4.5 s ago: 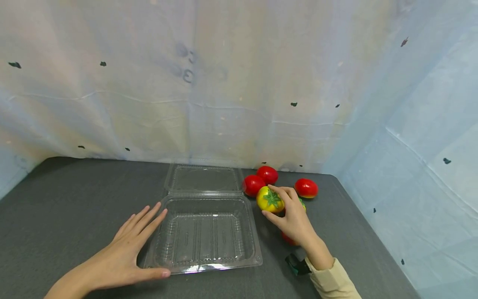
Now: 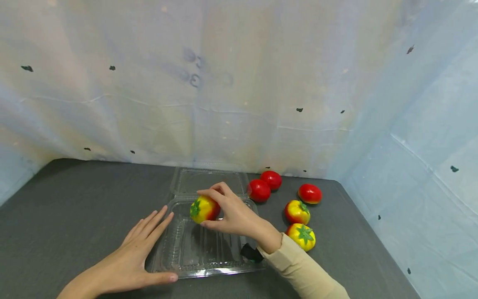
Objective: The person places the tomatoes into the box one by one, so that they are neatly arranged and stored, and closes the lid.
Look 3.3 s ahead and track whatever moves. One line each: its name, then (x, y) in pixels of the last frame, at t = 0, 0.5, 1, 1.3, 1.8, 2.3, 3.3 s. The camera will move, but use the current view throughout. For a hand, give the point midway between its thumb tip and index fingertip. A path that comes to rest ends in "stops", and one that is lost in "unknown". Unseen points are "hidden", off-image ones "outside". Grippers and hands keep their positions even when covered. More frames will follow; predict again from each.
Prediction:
yellow-red tomato with green stem: (205, 209) (196, 216) (192, 221) (190, 222) stops
right hand: (196, 210) (190, 217) (185, 222) (182, 221) (183, 218) (193, 215) (216, 208)

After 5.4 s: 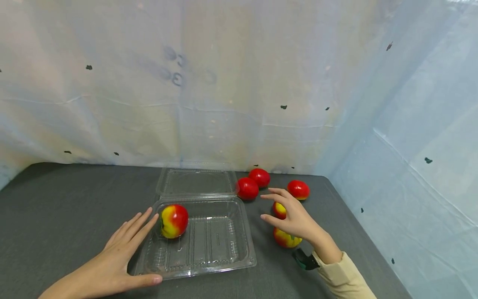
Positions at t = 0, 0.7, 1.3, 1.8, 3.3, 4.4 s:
yellow-red tomato with green stem: (288, 236) (288, 236) (288, 236) (288, 234) (272, 236) (264, 214)
right hand: (259, 209) (268, 217) (276, 223) (278, 229) (261, 237) (252, 216)

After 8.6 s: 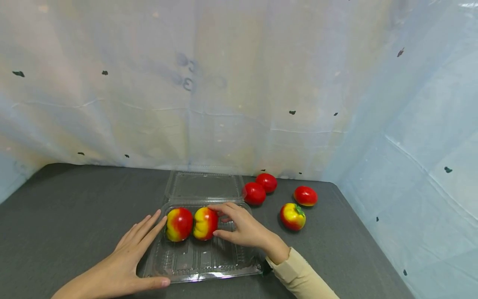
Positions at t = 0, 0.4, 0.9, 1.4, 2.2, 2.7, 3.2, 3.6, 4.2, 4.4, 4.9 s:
yellow-red tomato with green stem: (205, 223) (208, 223) (207, 224) (208, 223) (212, 224) (220, 225) (223, 230) stops
right hand: (207, 222) (209, 223) (205, 225) (207, 222) (213, 223) (220, 222) (231, 219) (241, 217) (261, 215) (267, 215) (278, 215)

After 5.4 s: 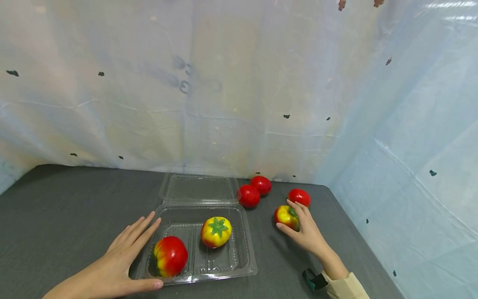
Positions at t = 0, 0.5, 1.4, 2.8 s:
yellow-red tomato with green stem: (287, 218) (287, 218) (284, 218) (259, 208)
right hand: (279, 213) (285, 213) (281, 215) (256, 210)

